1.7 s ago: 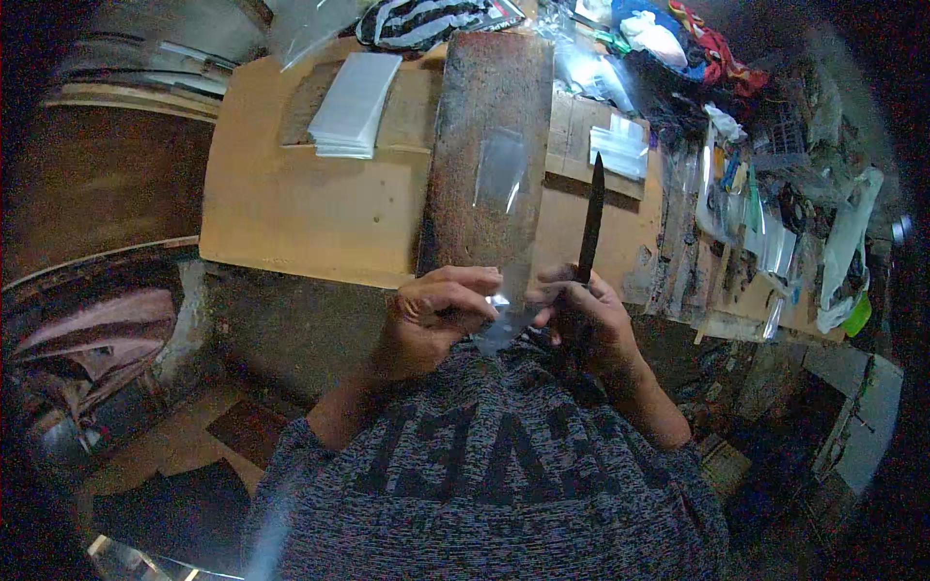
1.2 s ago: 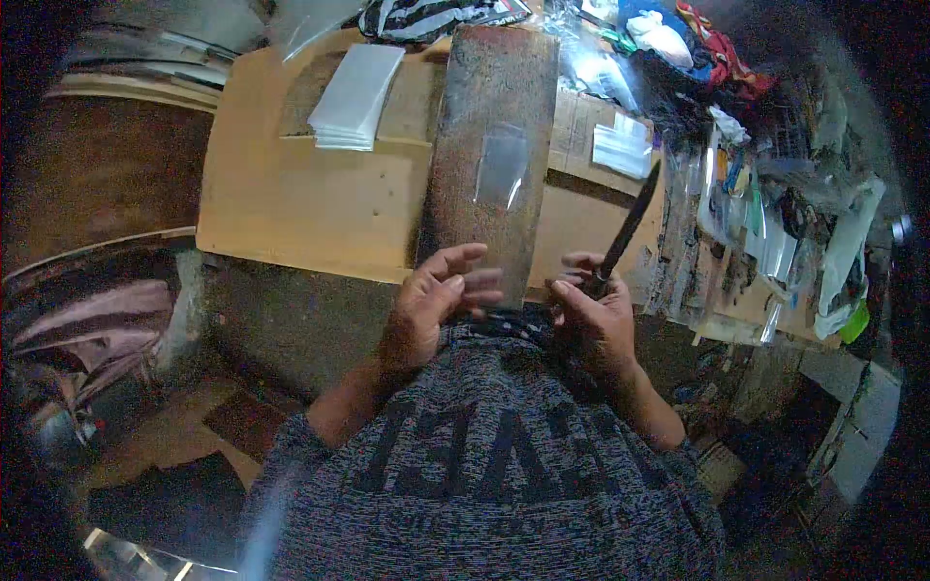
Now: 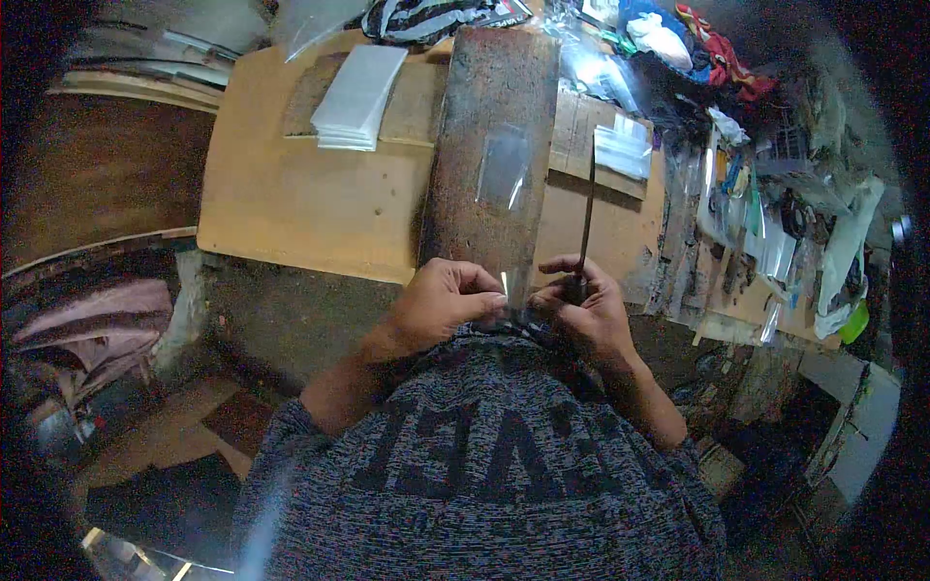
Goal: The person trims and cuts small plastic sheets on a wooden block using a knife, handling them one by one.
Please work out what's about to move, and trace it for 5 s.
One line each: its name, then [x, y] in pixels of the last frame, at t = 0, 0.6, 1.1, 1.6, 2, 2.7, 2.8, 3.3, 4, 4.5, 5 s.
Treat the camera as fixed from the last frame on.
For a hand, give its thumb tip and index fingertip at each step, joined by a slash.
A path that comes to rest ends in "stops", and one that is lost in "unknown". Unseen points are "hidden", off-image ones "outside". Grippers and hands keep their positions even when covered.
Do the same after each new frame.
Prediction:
dark-handled kitchen knife: [586, 240] [576, 246] [599, 234] [570, 307] [551, 293] [604, 227] [569, 214] [595, 197] [565, 271] [529, 255] [600, 219]
small clear plastic sheet: [514, 293] [535, 321] [520, 272] [486, 248] [502, 272] [508, 258] [516, 242] [513, 231] [468, 220] [499, 243] [492, 247]
left hand: [502, 302]/[501, 302] [516, 334]/[533, 310] [498, 275]/[497, 288] [455, 243]/[464, 260] [493, 288]/[494, 291] [498, 249]/[502, 253] [508, 223]/[514, 228] [498, 242]/[503, 239] [444, 216]/[454, 226] [503, 277]/[508, 276] [489, 279]/[491, 282]
right hand: [542, 299]/[546, 267] [545, 322]/[542, 277] [575, 280]/[577, 252] [600, 345]/[589, 308] [582, 332]/[573, 298] [571, 245]/[573, 224] [528, 254]/[533, 231] [546, 211]/[558, 190] [580, 304]/[579, 279] [558, 289]/[558, 257] [574, 215]/[568, 198]

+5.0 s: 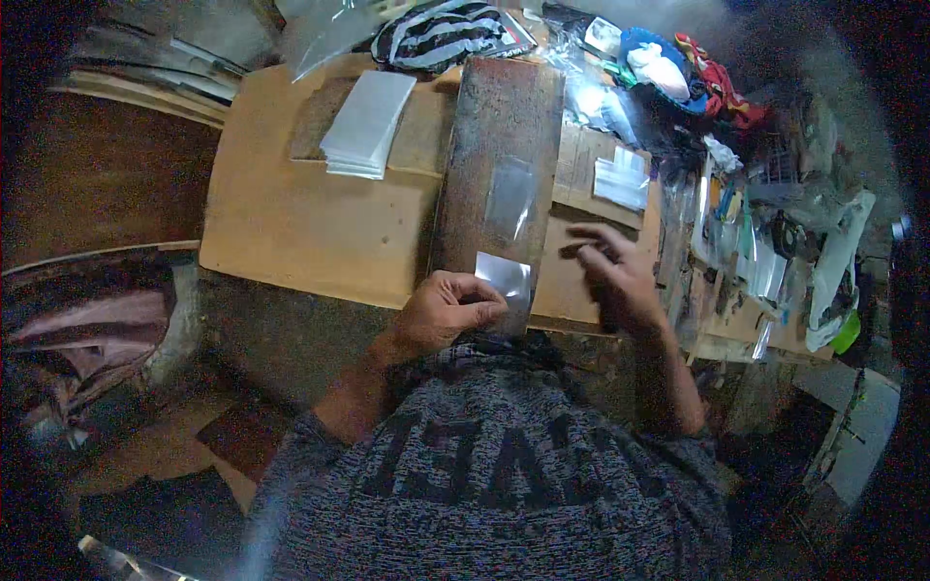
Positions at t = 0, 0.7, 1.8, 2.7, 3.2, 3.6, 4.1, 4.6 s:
dark-handled kitchen knife: [603, 254] [604, 126] [631, 98] [539, 280] [585, 271] [591, 267] [586, 271] [587, 274]
left hand: [501, 311]/[501, 313] [451, 269]/[440, 241] [428, 290]/[422, 267] [525, 323]/[520, 316] [503, 301]/[506, 295] [499, 304]/[503, 312] [507, 316]/[504, 288] [498, 316]/[506, 310]
right hand: [580, 251]/[574, 233] [588, 156]/[599, 151] [625, 120]/[636, 122] [527, 344]/[535, 323] [550, 305]/[545, 299] [553, 311]/[551, 306] [556, 316]/[556, 319] [575, 296]/[549, 292]

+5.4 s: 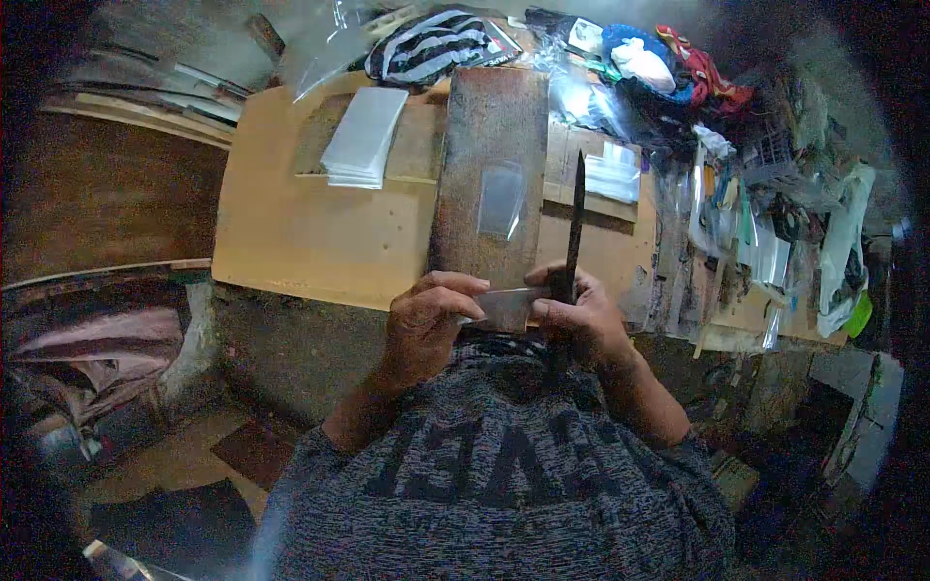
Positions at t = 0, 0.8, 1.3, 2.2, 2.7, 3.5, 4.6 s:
dark-handled kitchen knife: [573, 254] [586, 246] [582, 248] [587, 251] [569, 256] [540, 308] [522, 285]
small clear plastic sheet: [507, 306] [509, 306] [501, 315] [507, 299] [515, 310] [465, 247] [498, 296]
left hand: [473, 309]/[478, 311] [465, 314]/[468, 317] [474, 323]/[475, 326] [483, 282]/[480, 301] [500, 301]/[497, 306] [453, 255]/[462, 270] [499, 323]/[502, 327]
right hand: [539, 296]/[535, 273] [535, 293]/[531, 272] [530, 299]/[530, 269] [536, 287]/[551, 254] [532, 299]/[539, 262] [566, 340]/[566, 310] [540, 313]/[539, 289]

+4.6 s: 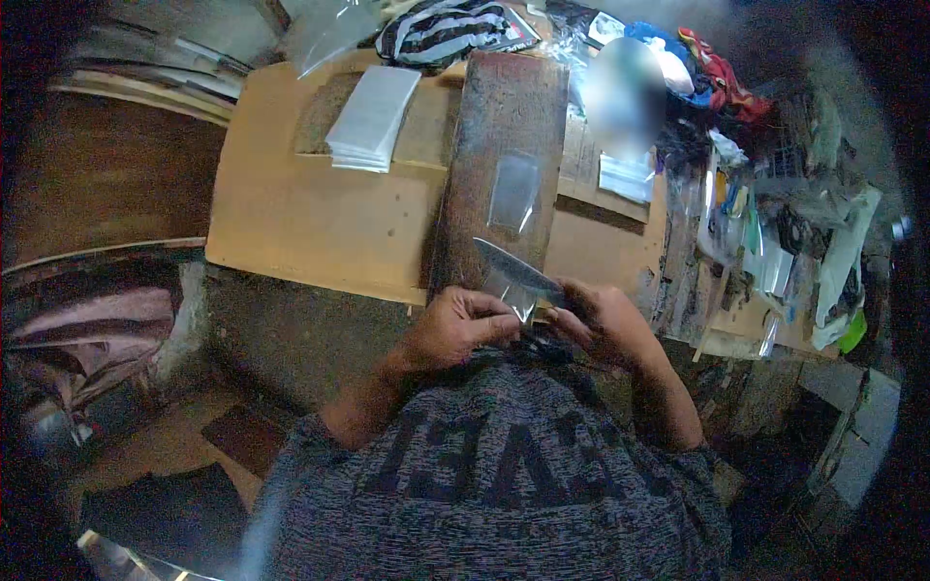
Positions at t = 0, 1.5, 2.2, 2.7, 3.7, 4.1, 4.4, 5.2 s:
dark-handled kitchen knife: [538, 283] [553, 241] [548, 227] [582, 282] [530, 285] [624, 206] [547, 214] [555, 123]
small clear plastic sheet: [514, 295] [482, 257] [511, 281] [471, 240] [511, 298] [492, 285] [507, 273] [518, 175]
left hand: [514, 322]/[516, 326] [484, 264]/[488, 268] [501, 283]/[500, 292] [462, 252]/[469, 269] [504, 312]/[506, 312] [494, 310]/[494, 311] [505, 294]/[510, 295] [465, 265]/[460, 252]
right hand: [556, 314]/[555, 288] [525, 284]/[526, 270] [530, 282]/[531, 266] [596, 316]/[594, 295] [559, 315]/[555, 290] [606, 238]/[607, 218] [515, 263]/[517, 249] [547, 154]/[561, 143]

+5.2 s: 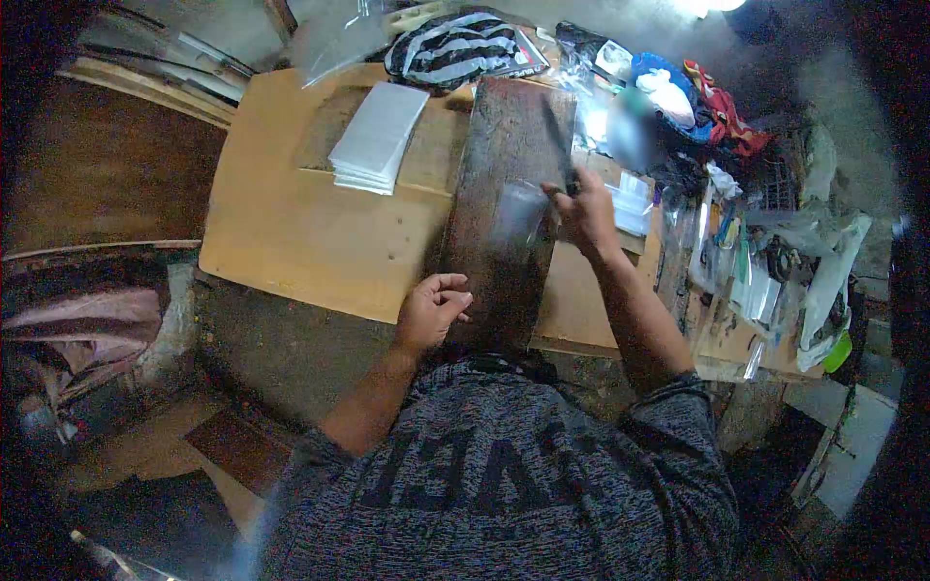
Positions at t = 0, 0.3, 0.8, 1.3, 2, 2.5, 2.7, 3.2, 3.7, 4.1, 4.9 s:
dark-handled kitchen knife: [562, 157] [650, 153] [634, 128] [630, 119] [626, 112] [653, 106] [661, 108] [682, 135] [608, 268] [638, 274] [628, 274]
larger clear plastic sheet: hidden hidden hidden hidden hidden [626, 140] [628, 139] [636, 147] [580, 275] stops
left hand: [468, 295]/[463, 280] [461, 300]/[455, 286] [456, 304]/[452, 291] [443, 312]/[440, 302] [433, 322]/[430, 310] [446, 322]/[445, 309] [452, 327]/[451, 311] [464, 328]/[463, 314] [493, 328]/[493, 315] [503, 331]/[501, 318] [514, 332]/[512, 320]
right hand: [553, 188]/[567, 177] [634, 172]/[644, 177] [623, 139]/[647, 147] [624, 142]/[638, 145] [617, 138]/[632, 138] [635, 129]/[646, 129] [640, 130]/[650, 131] [656, 156]/[660, 157] [597, 293]/[611, 277] [618, 292]/[627, 285] [600, 293]/[597, 286]

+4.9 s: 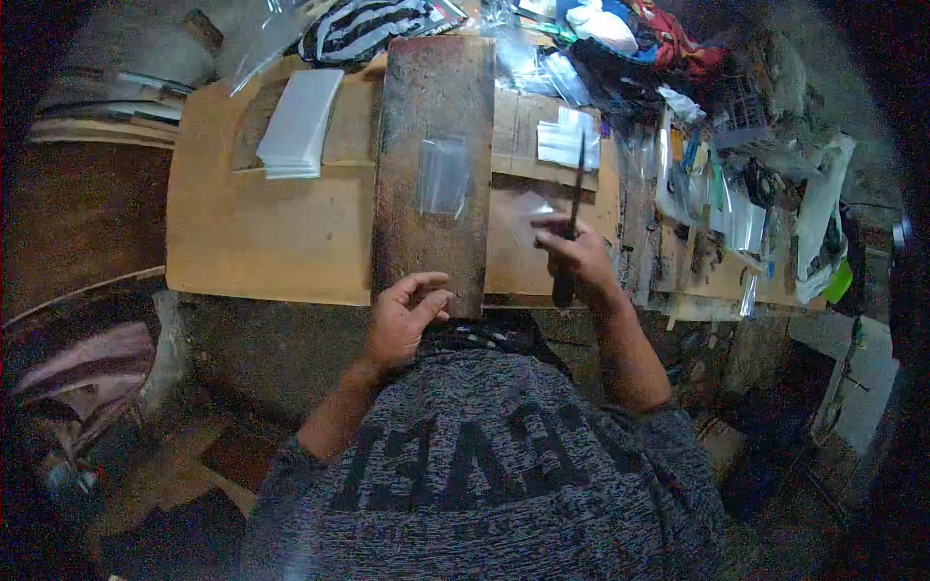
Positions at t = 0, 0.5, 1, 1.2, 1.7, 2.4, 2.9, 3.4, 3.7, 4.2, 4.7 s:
dark-handled kitchen knife: [574, 211] [561, 253] [568, 238] [560, 233] [535, 222] [509, 205] [516, 202] [486, 199] [475, 201] [459, 209] [501, 212]
larger clear plastic sheet: [526, 222] [508, 285] [477, 275] [470, 272] [446, 268] [408, 260] [417, 263] [428, 266] [414, 257] [403, 258] [413, 260]
left hand: [445, 292]/[446, 281] [474, 280]/[482, 281] [437, 284]/[439, 270] [434, 284]/[432, 263] [408, 278]/[405, 251] [361, 269]/[364, 258] [370, 276]/[378, 272] [409, 279]/[410, 278] [401, 269]/[404, 269] [380, 249]/[388, 254] [367, 254]/[378, 260]
right hand: [544, 237]/[541, 230] [535, 306]/[525, 288] [516, 279]/[517, 261] [507, 275]/[510, 255] [480, 270]/[485, 249] [449, 254]/[460, 232] [465, 246]/[472, 226] [447, 270]/[447, 230] [432, 258]/[435, 214] [427, 273]/[429, 218] [453, 260]/[467, 218]

